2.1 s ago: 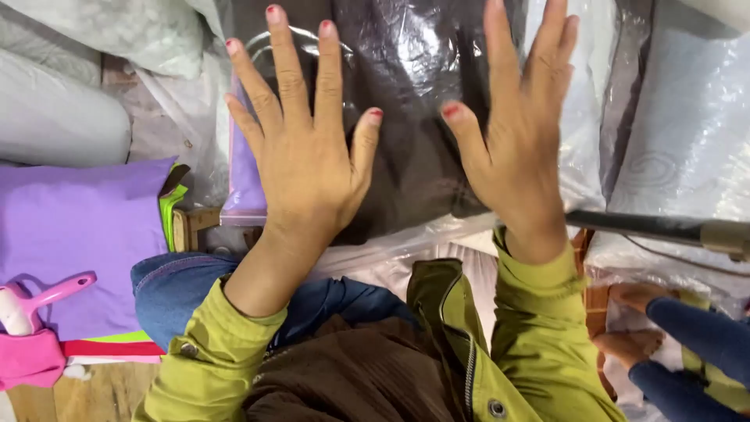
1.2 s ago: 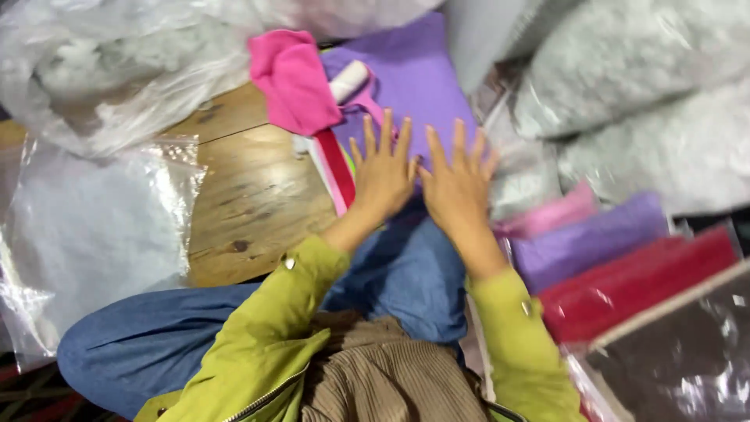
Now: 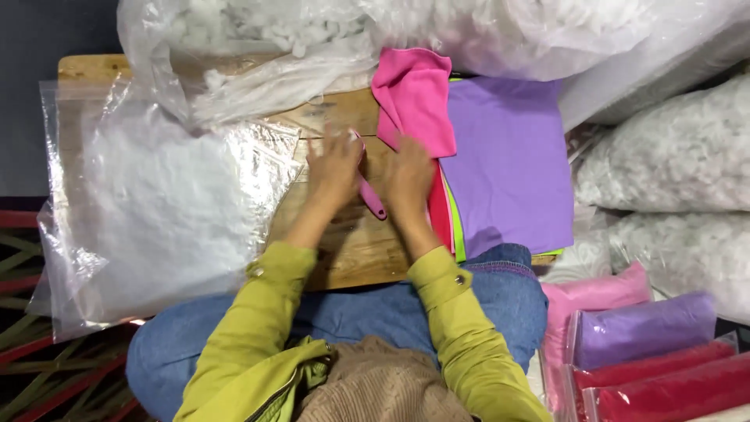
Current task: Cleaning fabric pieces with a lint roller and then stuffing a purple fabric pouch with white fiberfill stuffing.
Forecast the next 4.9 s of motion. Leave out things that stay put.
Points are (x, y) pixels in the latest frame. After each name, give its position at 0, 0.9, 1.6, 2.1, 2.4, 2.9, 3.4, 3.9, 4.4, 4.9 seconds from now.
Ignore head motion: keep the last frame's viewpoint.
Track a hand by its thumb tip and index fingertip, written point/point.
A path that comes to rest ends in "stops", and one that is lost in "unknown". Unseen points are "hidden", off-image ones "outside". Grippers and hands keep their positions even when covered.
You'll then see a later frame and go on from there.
pink lint roller: (361, 176) (348, 154) stops
pink cloth: (415, 100) (261, 128) (161, 166) (133, 159) stops
purple fabric pouch: (509, 164) (509, 164) (509, 164) (509, 164) (509, 164) (509, 164) (509, 164) (515, 144) (536, 152) (577, 191)
left hand: (350, 177)/(361, 144) (216, 152)/(222, 125) (172, 179)/(144, 163) (469, 178)/(466, 143) (491, 172)/(490, 138) (490, 189)/(483, 153) (462, 205)/(462, 158) (477, 87)/(475, 89) (490, 104)/(489, 103) (462, 110)/(461, 90)
right hand: (389, 153)/(400, 135) (249, 146)/(224, 116) (186, 191)/(179, 162) (478, 156)/(490, 129) (497, 158)/(506, 134) (495, 173)/(501, 162) (476, 200)/(474, 172) (493, 91)/(494, 94) (503, 107)/(508, 90) outside

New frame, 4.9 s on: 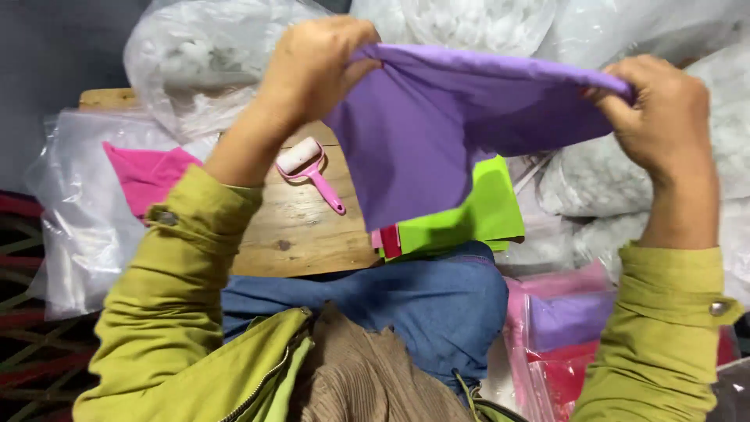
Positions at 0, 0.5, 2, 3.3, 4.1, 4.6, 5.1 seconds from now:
pink lint roller: (311, 170) (311, 170) (353, 122) (440, 142) stops
purple fabric pouch: (451, 115) (398, 119) (316, 210) (319, 204) (325, 195) (312, 152) (311, 141)
right hand: (594, 95)/(596, 90) (611, 91)/(590, 71) (356, 123)/(357, 104) (391, 155)/(390, 142) (343, 201)/(355, 180) (352, 105)/(353, 73) (325, 139)/(336, 117)

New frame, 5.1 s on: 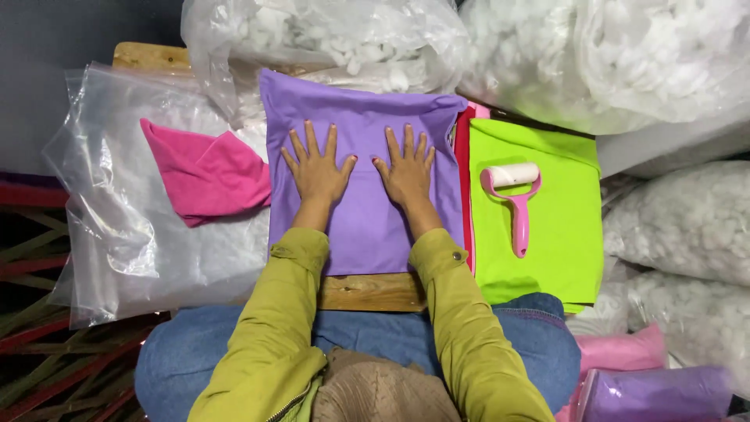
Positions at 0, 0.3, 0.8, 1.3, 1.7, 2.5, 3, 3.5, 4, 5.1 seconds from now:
pink lint roller: (516, 197) (516, 197) (530, 201) (474, 240) (465, 251) (456, 130) (411, 200) (440, 292) (484, 218) (446, 184)
purple fabric pouch: (363, 176) (374, 191) (371, 210) stops
left hand: (352, 160)/(331, 131) (365, 232)/(347, 200) (354, 249)/(337, 217) (337, 226)/(324, 197) (351, 265)/(334, 228) (354, 151)/(347, 126) (354, 191)/(341, 161) (362, 260)/(346, 228) (351, 205)/(333, 183) (344, 188)/(330, 159)
right hand: (374, 160)/(390, 131) (377, 229)/(396, 199) (522, 216)/(533, 214) (486, 250)/(481, 233) (489, 260)/(476, 241) (466, 158)/(469, 137) (447, 212)/(442, 191) (465, 295)/(457, 277) (500, 221)/(493, 203) (469, 193)/(465, 176)

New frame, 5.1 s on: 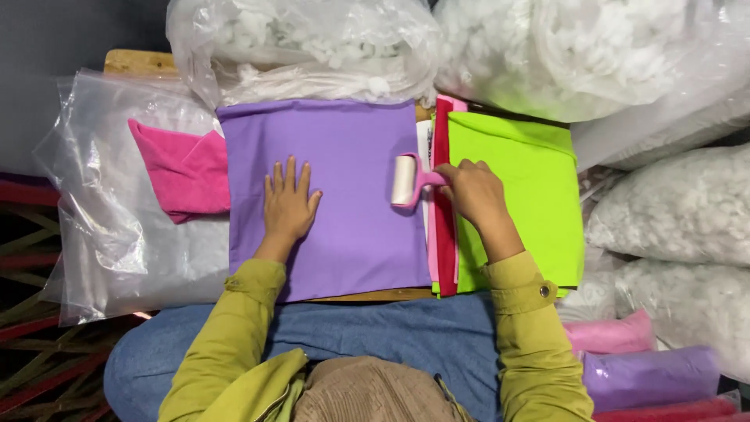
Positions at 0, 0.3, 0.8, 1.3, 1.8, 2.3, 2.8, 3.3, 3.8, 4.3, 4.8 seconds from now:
pink lint roller: (416, 181) (389, 234) (454, 243) (405, 179) (363, 129) (389, 182) (442, 231) (438, 261) (385, 195) (374, 122) (409, 160)
left hand: (322, 191)/(307, 164) (336, 233)/(318, 206) (343, 235)/(321, 207) (324, 165)/(300, 141) (327, 139)/(312, 113) (325, 188)/(310, 162) (336, 241)/(318, 212) (362, 265)/(343, 234) (346, 193)/(333, 164) (321, 142)/(319, 117) (315, 172)/(304, 144)
right hand: (441, 189)/(436, 173) (419, 236)/(413, 218) (475, 251)/(467, 233) (434, 189)/(427, 172) (397, 141)/(393, 122) (420, 192)/(413, 174) (461, 241)/(457, 222) (468, 275)/(461, 255) (419, 207)/(414, 187) (407, 132)/(400, 111) (437, 170)/(430, 152)

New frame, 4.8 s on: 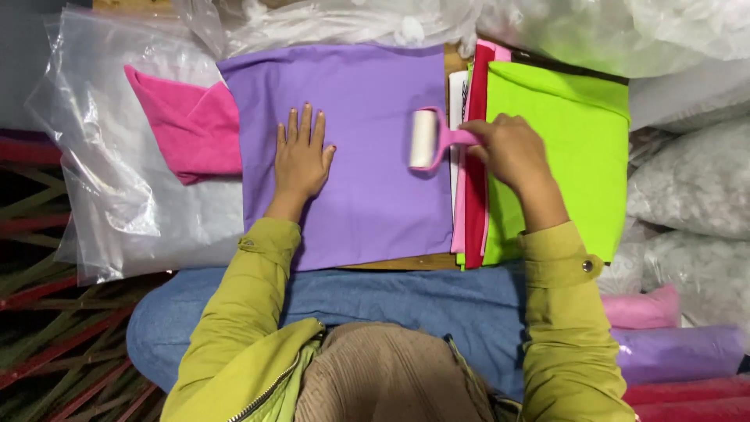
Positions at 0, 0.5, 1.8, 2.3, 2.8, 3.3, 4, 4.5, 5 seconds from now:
pink lint roller: (438, 138) (476, 218) (396, 126) (404, 83) (418, 137) (463, 207) (421, 222) (446, 141) (427, 95)
left hand: (333, 147)/(322, 114) (353, 215)/(338, 186) (343, 122)/(327, 92) (346, 101)/(324, 67) (344, 155)/(331, 120) (339, 203)/(318, 174) (354, 225)/(327, 196) (325, 148)/(300, 119) (326, 104)/(309, 67)
right hand: (468, 151)/(463, 131) (499, 230)/(495, 212) (436, 140)/(431, 117) (446, 100)/(440, 72) (451, 156)/(444, 136) (482, 218)/(479, 199) (455, 231)/(449, 211) (465, 149)/(461, 131) (460, 113)/(455, 91)

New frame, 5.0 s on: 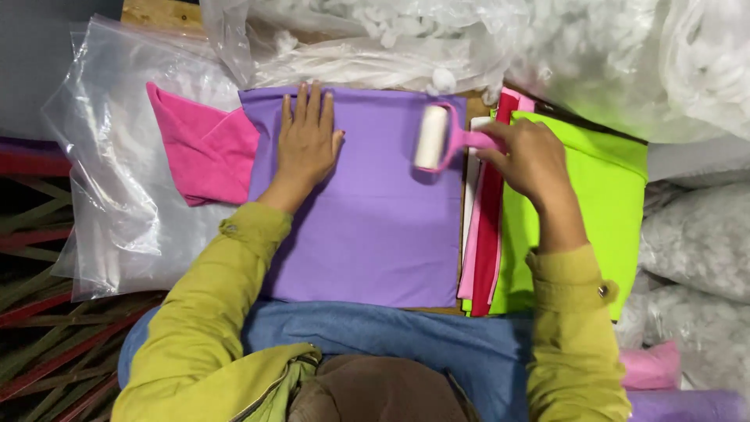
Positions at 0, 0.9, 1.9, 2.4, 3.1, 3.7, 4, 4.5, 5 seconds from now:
pink lint roller: (446, 138) (415, 214) (482, 278) (441, 204) (454, 152) (415, 96) (462, 125) (408, 211) (415, 268)
left hand: (344, 137)/(330, 100) (366, 216)/(356, 186) (352, 244)/(332, 215) (351, 193)/(335, 161) (318, 148)/(291, 115) (343, 110)/(331, 71) (323, 126)/(303, 88) (355, 214)/(347, 184) (361, 248)/(347, 217)
right hand: (479, 159)/(475, 137) (450, 232)/(449, 210) (500, 290)/(497, 268) (470, 220)/(468, 203) (475, 160)/(472, 142) (447, 119)/(450, 93) (485, 142)/(491, 119) (447, 225)/(442, 202) (449, 277)/(444, 258)

